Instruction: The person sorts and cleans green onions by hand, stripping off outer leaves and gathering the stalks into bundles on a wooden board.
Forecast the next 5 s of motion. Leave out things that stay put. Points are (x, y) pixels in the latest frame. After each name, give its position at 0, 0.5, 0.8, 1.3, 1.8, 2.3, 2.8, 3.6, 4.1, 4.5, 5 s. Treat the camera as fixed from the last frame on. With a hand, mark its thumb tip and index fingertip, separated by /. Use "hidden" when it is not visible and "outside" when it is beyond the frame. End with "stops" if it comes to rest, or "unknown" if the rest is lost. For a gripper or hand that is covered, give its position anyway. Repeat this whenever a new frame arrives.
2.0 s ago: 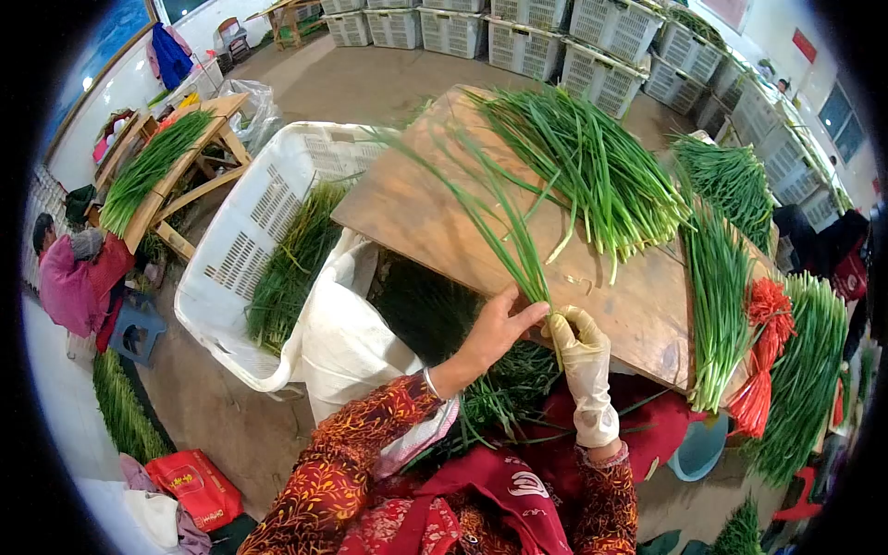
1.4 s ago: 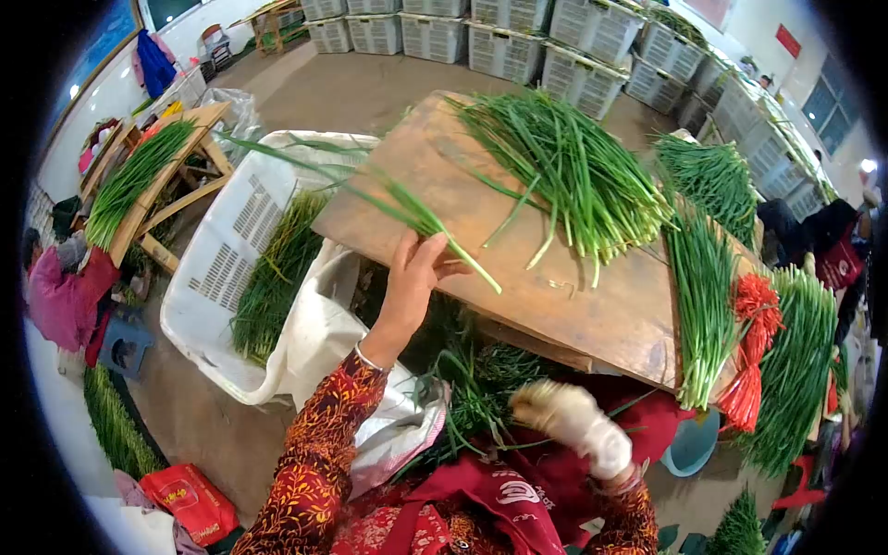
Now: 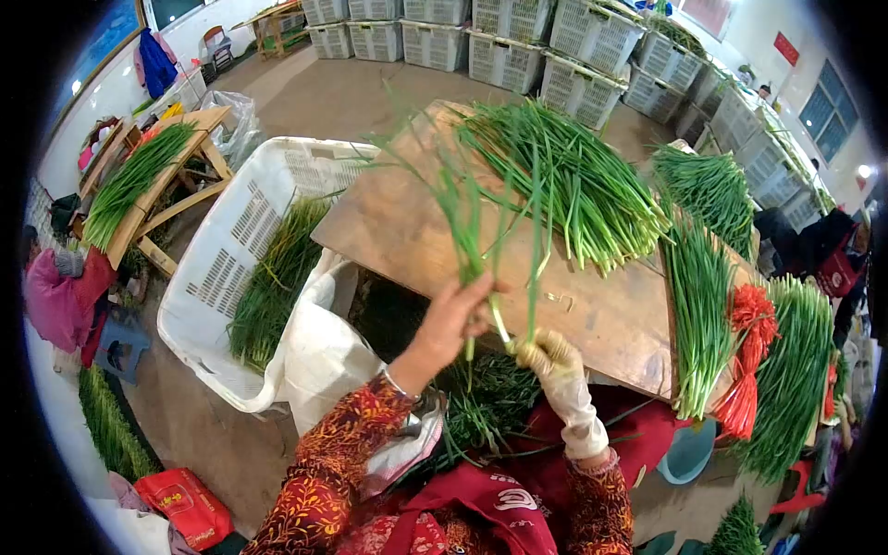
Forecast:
bunch of green onions: (466, 236) (434, 217) (484, 223) (389, 232) (479, 236) (414, 213) (465, 225) (449, 223) (419, 204) (451, 229) (453, 240)
left hand: (487, 278)/(497, 294) (473, 254)/(476, 255) (520, 269)/(525, 267) (444, 236)/(447, 226) (537, 292)/(534, 299) (466, 243)/(474, 247) (507, 281)/(517, 269) (488, 269)/(497, 266) (469, 239)/(472, 248) (503, 283)/(506, 279) (503, 284)/(502, 286)
right hand: (519, 352)/(516, 345) (564, 255)/(577, 256) (547, 299)/(554, 297) (582, 262)/(592, 267) (543, 312)/(549, 303) (517, 421)/(518, 412) (515, 314)/(518, 311) (510, 329)/(517, 324) (588, 248)/(594, 249) (581, 254)/(592, 255) (519, 314)/(521, 310)

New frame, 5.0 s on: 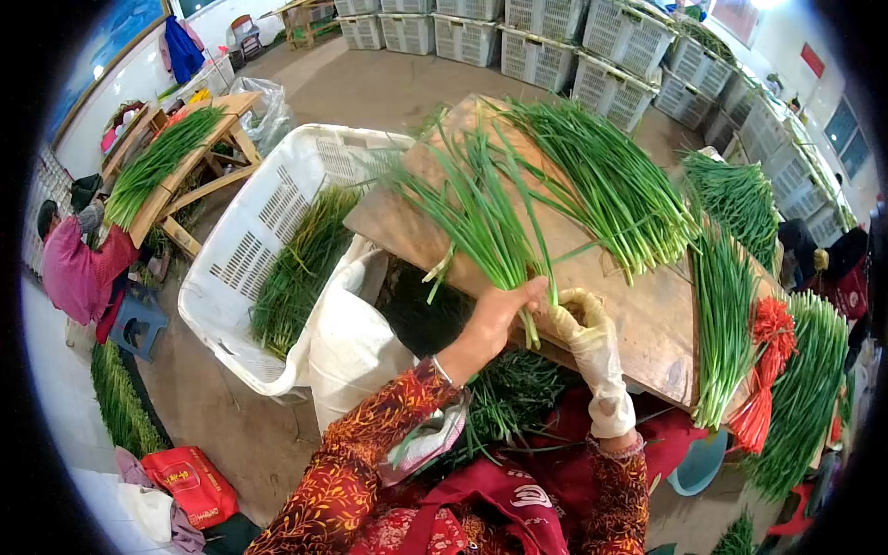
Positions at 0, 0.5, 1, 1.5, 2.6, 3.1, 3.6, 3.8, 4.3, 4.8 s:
bunch of green onions: (491, 233) (419, 183) (476, 218) (484, 211) (435, 204) (494, 245) (335, 184) (413, 187) (505, 208) (504, 226)
left hand: (538, 280)/(537, 282) (464, 206)/(473, 207) (521, 262)/(524, 264) (525, 265)/(524, 266) (490, 233)/(494, 228) (522, 301)/(530, 295) (393, 182)/(403, 160) (478, 215)/(486, 205) (567, 272)/(568, 269) (562, 288)/(564, 291)
right hand: (553, 311)/(554, 307) (538, 396)/(543, 388) (629, 261)/(632, 267) (603, 281)/(600, 278) (643, 327)/(647, 322) (553, 321)/(564, 320) (555, 377)/(556, 364) (622, 273)/(616, 265) (610, 264)/(602, 272) (578, 283)/(581, 282)

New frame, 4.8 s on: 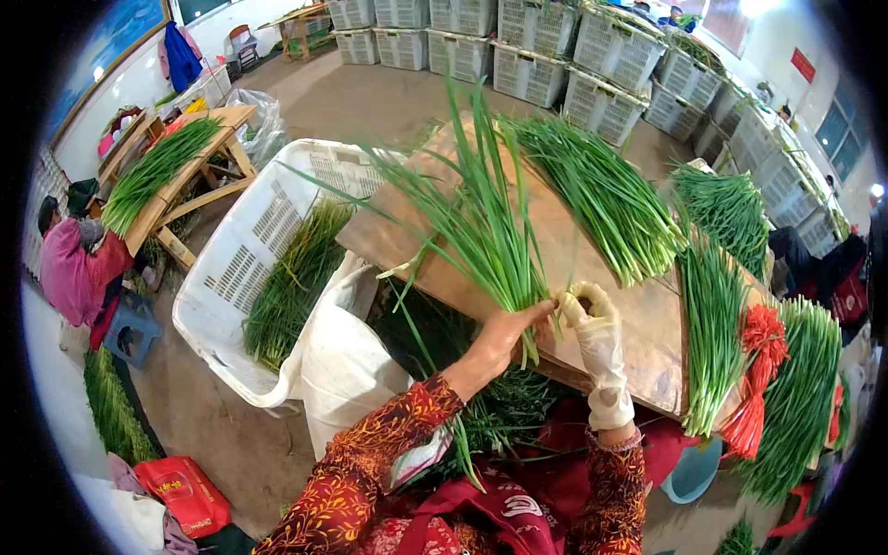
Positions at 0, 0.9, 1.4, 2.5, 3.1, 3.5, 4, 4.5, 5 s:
bunch of green onions: (491, 243) (493, 248) (477, 246) (496, 244) (486, 233) (492, 236) (467, 236) (460, 226) (478, 233)
left hand: (548, 303)/(551, 306) (530, 313)/(534, 304) (531, 303)/(539, 298) (550, 297)/(553, 300) (539, 292)/(541, 298) (535, 296)/(539, 299) (515, 287)/(528, 287) (509, 271)/(515, 270) (525, 283)/(531, 280)
right hand: (564, 297)/(567, 296) (547, 290)/(545, 288) (575, 305)/(571, 303) (569, 332)/(571, 331) (600, 330)/(602, 331) (557, 305)/(553, 308) (726, 348)/(706, 335) (595, 280)/(606, 279) (635, 291)/(618, 296)

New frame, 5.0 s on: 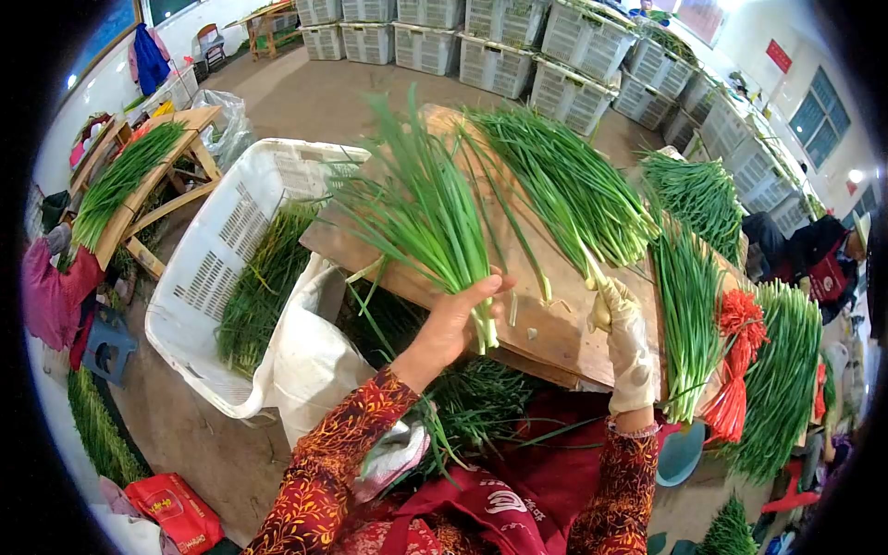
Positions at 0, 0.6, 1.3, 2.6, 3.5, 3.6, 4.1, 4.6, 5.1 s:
bunch of green onions: (441, 229) (453, 228) (451, 229) (460, 232) (462, 237) (451, 234) (462, 232) (453, 224) (463, 214)
long green onion leaf: hidden hidden hidden hidden hidden hidden hidden (635, 305) (556, 336)
left hand: (491, 279)/(498, 275) (500, 272)/(508, 273) (511, 284)/(515, 281) (502, 288)/(509, 292) (515, 302)/(519, 297) (503, 292)/(510, 292) (508, 296)/(517, 294) (493, 273)/(507, 282) (514, 245)/(519, 247)
right hand: (607, 282)/(589, 288) (562, 333)/(551, 312) (565, 290)/(561, 289) (521, 308)/(513, 314) (534, 313)/(540, 312) (554, 316)/(551, 316) (517, 303)/(524, 294) (519, 352)/(515, 345) (598, 261)/(607, 260)

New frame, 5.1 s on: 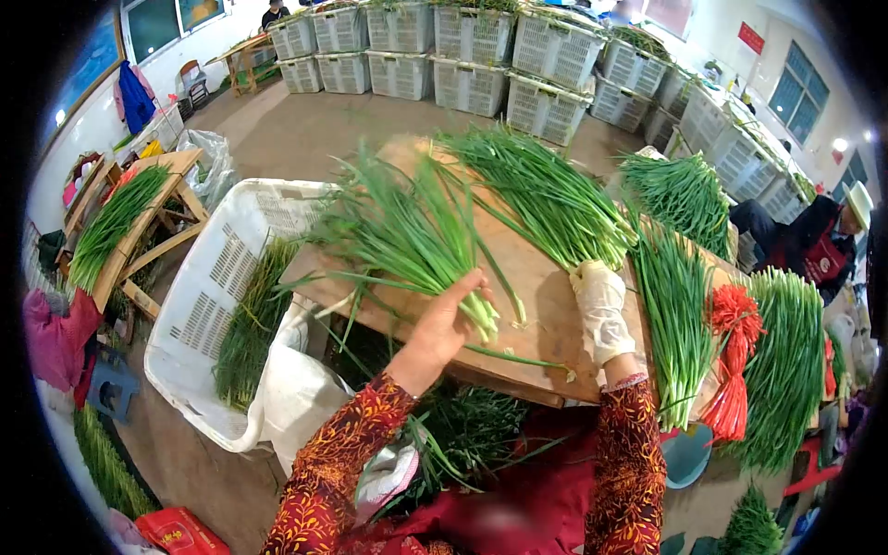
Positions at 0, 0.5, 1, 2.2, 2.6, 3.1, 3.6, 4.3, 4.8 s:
bunch of green onions: (422, 247) (447, 259) (442, 266) (425, 276) (399, 248) (406, 266) (414, 271) (421, 267) (415, 276)
left hand: (474, 273)/(482, 273) (509, 310)/(511, 304) (502, 327)/(510, 315) (485, 312)/(496, 305) (464, 281)/(478, 281) (470, 298)/(478, 292) (486, 317)/(502, 313) (489, 316)/(502, 315) (485, 327)/(498, 325)
right hand: (573, 276)/(583, 274) (531, 325)/(526, 329) (517, 301)/(508, 296) (518, 319)/(516, 315) (531, 404)/(529, 398) (578, 277)/(585, 270) (581, 282)/(588, 276) (587, 264)/(588, 266) (573, 284)/(578, 276)

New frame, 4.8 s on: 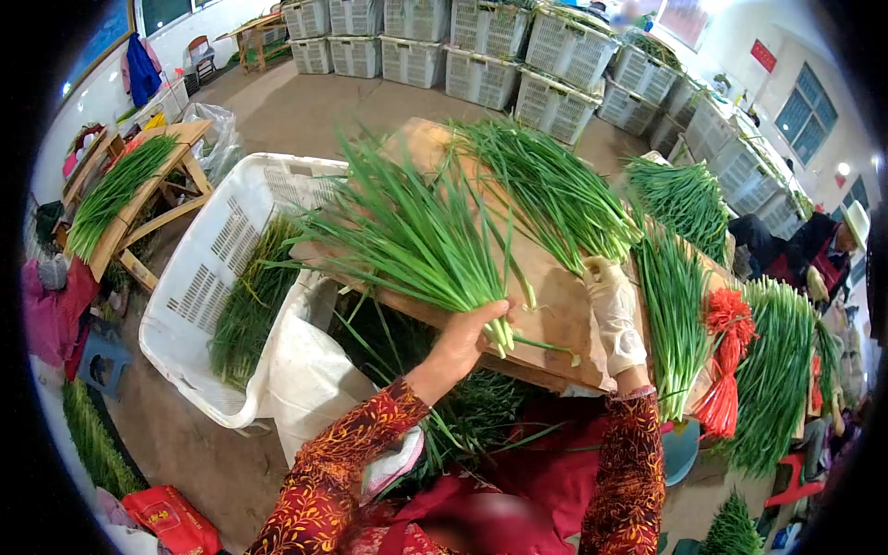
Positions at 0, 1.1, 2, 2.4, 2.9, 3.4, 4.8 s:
bunch of green onions: (436, 253) (444, 262) (405, 244) (441, 257) (423, 248) (288, 191) (464, 299)
left hand: (502, 306)/(513, 305) (503, 317)/(507, 313) (453, 276)/(462, 275) (500, 316)/(501, 309) (474, 297)/(485, 297) (325, 218)/(348, 204) (513, 363)/(524, 354)
right hand: (582, 274)/(587, 266) (515, 301)/(524, 291) (534, 334)/(548, 337) (515, 339)/(522, 335) (552, 290)/(555, 288) (550, 270)/(556, 268) (526, 386)/(539, 344)

